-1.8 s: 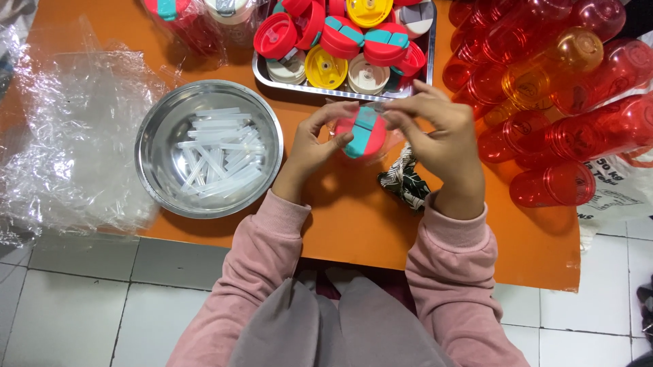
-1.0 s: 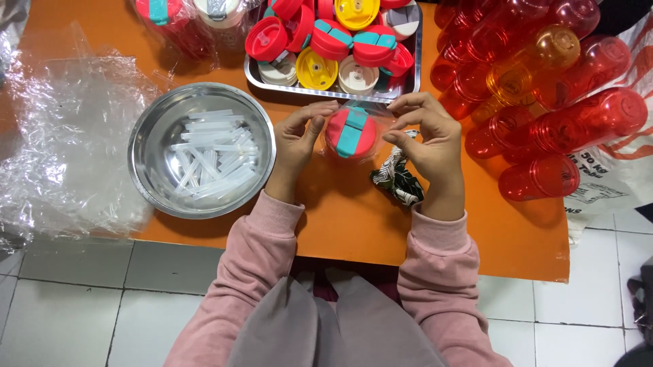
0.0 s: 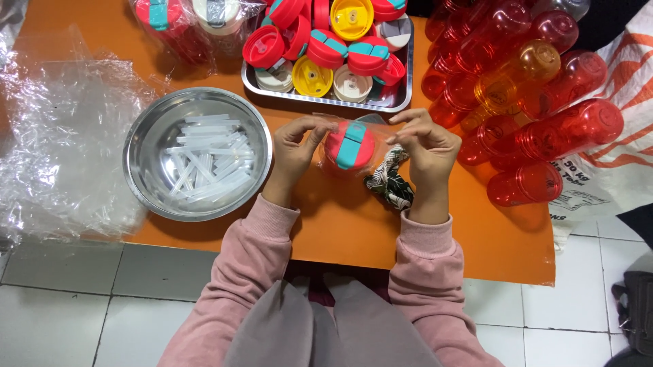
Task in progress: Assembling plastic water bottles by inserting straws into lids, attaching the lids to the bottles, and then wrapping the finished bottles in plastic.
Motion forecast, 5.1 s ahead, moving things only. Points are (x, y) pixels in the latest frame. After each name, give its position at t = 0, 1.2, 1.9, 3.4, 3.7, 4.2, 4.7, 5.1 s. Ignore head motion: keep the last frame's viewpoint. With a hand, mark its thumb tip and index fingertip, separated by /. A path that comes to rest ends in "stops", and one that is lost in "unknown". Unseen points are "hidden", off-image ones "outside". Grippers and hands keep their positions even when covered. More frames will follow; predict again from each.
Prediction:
left hand: (327, 125)/(333, 126) (325, 121)/(337, 116) (323, 119)/(332, 126) (328, 116)/(326, 123) (326, 106)/(325, 119) (321, 109)/(320, 122) (324, 117)/(323, 130) (327, 115)/(321, 130)
right hand: (397, 135)/(397, 140) (373, 127)/(388, 113) (385, 135)/(387, 134) (389, 116)/(382, 133) (391, 112)/(386, 126) (390, 114)/(385, 129) (392, 119)/(388, 131) (388, 119)/(386, 131)

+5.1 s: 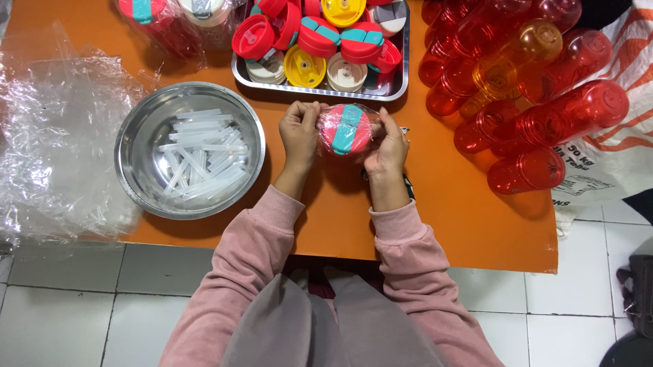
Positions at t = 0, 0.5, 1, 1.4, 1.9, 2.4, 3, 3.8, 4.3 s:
plastic-wrapped bottle with red and teal lid: (345, 131) (346, 131) (341, 135) (332, 137) (334, 126) (332, 123) (326, 128) (282, 135) (53, 52)
left hand: (320, 105)/(314, 121) (318, 98)/(318, 116) (310, 100)/(313, 117) (298, 101)/(305, 118) (299, 111)/(293, 97) (328, 119)/(306, 94) (350, 134)/(301, 96) (312, 172)/(256, 90) (107, 69)/outside
right hand: (383, 107)/(381, 120) (377, 109)/(379, 118) (374, 117)/(376, 136) (384, 132)/(390, 119) (328, 141)/(360, 117) (329, 145)/(349, 120) (362, 158)/(357, 127) (359, 149)/(348, 144) (181, 52)/(162, 49)

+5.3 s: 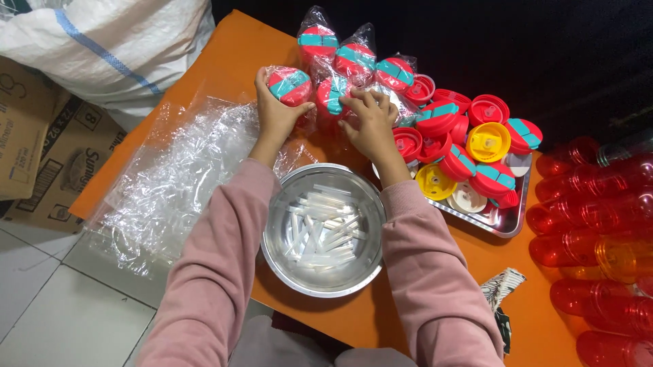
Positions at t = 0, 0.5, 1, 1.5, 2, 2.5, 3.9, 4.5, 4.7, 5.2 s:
plastic-wrapped bottle with red and teal lid: (291, 93) (296, 94) (298, 89) (300, 86) (298, 84) (298, 86) (304, 84) (299, 89) stops
leaf-patterned cloth: (499, 304) (499, 304) (499, 304) (499, 304) (499, 304) (499, 304) (499, 304) (499, 304) (499, 304) (489, 295)
left hand: (314, 102)/(264, 68) (312, 116)/(273, 66) (310, 109)/(272, 65) (294, 110)/(272, 61) (296, 41)/(289, 44) (282, 63)/(293, 58) (319, 111)/(302, 52) (323, 146)/(316, 93) (347, 199)/(353, 150) (454, 331)/(465, 293)
right hand: (340, 123)/(340, 101) (343, 121)/(343, 100) (343, 121)/(344, 100) (345, 125)/(344, 100) (344, 126)/(343, 99) (344, 127)/(344, 101) (342, 129)/(344, 100) (369, 167)/(378, 129) (412, 216)/(421, 180) (485, 309)/(493, 293)

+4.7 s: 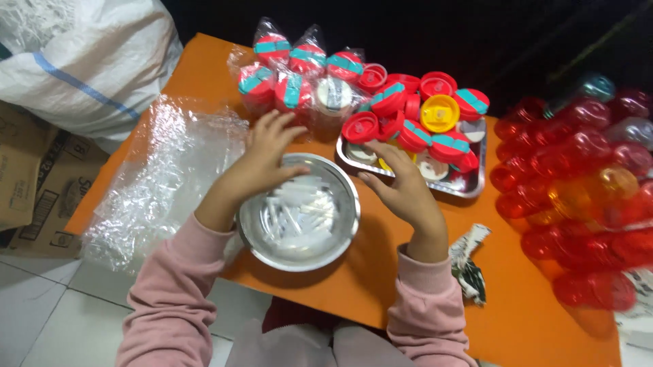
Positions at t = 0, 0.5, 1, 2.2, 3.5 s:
leaf-patterned cloth: (467, 264) (459, 251) (467, 255) (478, 263) (466, 225)
translucent red bottle without lid: (594, 290) (594, 290) (594, 290) (561, 290) (410, 195)
left hand: (307, 175)/(306, 130) (416, 277)/(423, 243) (505, 300)/(513, 283) (551, 312)/(561, 266) (404, 194)/(411, 174)
right hand: (360, 178)/(363, 145) (448, 258)/(454, 242) (505, 288)/(505, 275) (553, 319)/(584, 307) (464, 224)/(476, 206)

